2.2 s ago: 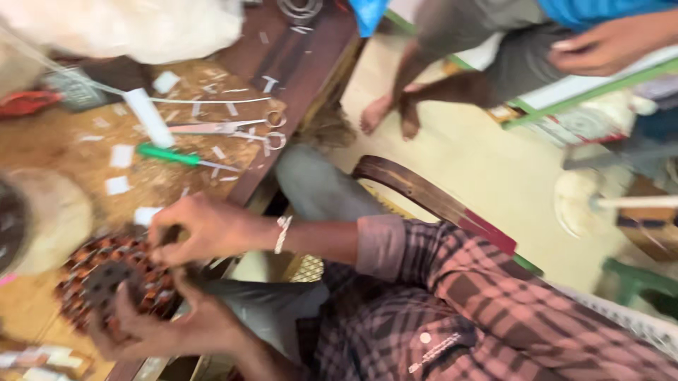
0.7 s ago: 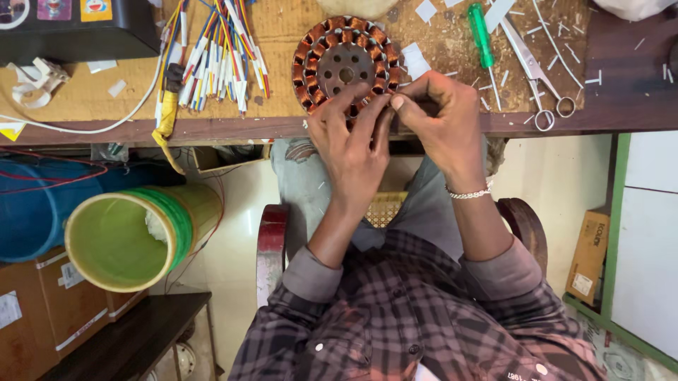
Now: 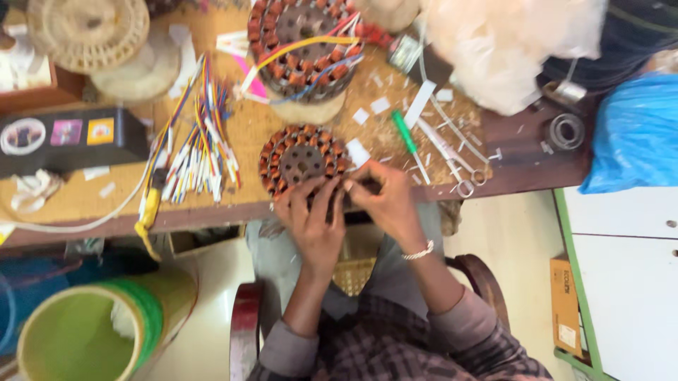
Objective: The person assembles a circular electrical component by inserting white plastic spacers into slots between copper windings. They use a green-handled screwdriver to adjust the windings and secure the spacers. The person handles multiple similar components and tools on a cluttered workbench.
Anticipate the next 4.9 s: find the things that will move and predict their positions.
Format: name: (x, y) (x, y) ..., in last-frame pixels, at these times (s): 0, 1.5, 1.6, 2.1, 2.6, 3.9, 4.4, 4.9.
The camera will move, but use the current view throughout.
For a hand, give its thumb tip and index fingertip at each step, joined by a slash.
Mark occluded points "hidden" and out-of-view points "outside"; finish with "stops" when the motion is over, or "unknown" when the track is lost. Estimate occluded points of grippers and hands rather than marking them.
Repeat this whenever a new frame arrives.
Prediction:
left hand: (338, 194)/(333, 180) (337, 198)/(328, 186) (337, 198)/(329, 186) (336, 199)/(329, 188) (335, 200)/(333, 194) (335, 202)/(330, 194) (333, 203)/(332, 196) (331, 197)/(330, 189)
right hand: (347, 185)/(351, 183) (346, 188)/(351, 190) (346, 187)/(350, 190) (344, 190)/(347, 191) (379, 207)/(377, 183) (362, 239)/(347, 211) (361, 213)/(356, 180) (365, 201)/(356, 159)

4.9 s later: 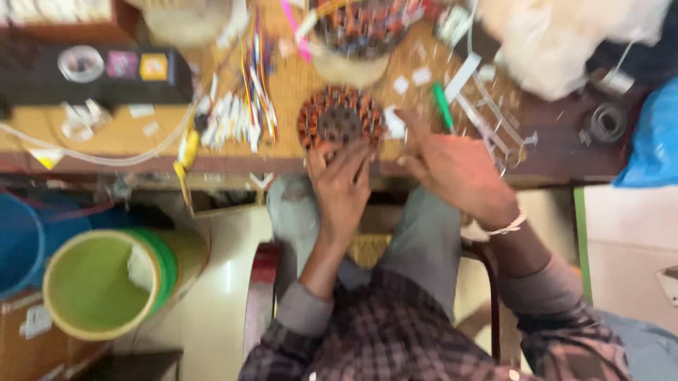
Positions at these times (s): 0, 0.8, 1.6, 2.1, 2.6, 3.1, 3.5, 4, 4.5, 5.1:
left hand: (367, 156)/(368, 146) (369, 161)/(368, 152) (368, 160)/(368, 152) (365, 161)/(365, 153) (370, 163)/(369, 156) (369, 165)/(367, 160) (368, 162)/(368, 152) (367, 154)/(362, 147) (340, 150)/(334, 143) (282, 157)/(276, 148)
right hand: (403, 162)/(400, 118) (415, 151)/(414, 132) (382, 149)/(387, 146) (404, 136)/(404, 136) (465, 141)/(460, 143) (399, 161)/(397, 146) (402, 143)/(404, 146) (460, 117)/(451, 116) (347, 158)/(353, 149) (341, 164)/(341, 160)

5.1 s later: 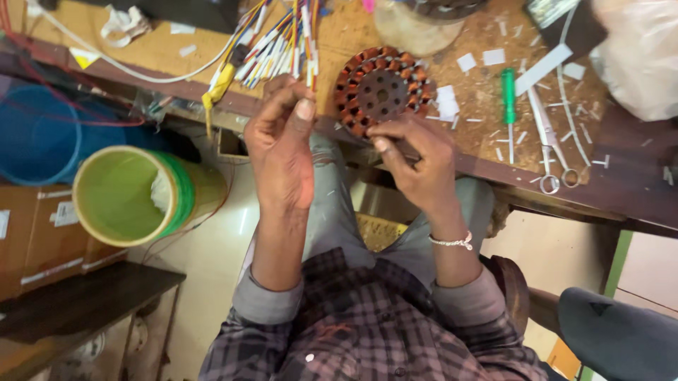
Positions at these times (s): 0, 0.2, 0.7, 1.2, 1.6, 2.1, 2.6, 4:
round stator with copper windings: (383, 93) (392, 97) (386, 95) (387, 99) (391, 105) (391, 105) (391, 105) (395, 89)
left hand: (312, 110)/(309, 98) (341, 127)/(342, 120) (292, 103)/(284, 94) (377, 165)/(378, 142) (377, 157)/(379, 143) (373, 162)/(369, 154) (337, 126)/(328, 111) (425, 138)/(425, 106)
right hand: (378, 138)/(379, 133) (369, 138)/(374, 128) (380, 131)/(384, 125) (385, 163)/(389, 157) (389, 167)/(393, 157) (410, 172)/(417, 169) (457, 151)/(458, 157) (464, 137)/(461, 138)

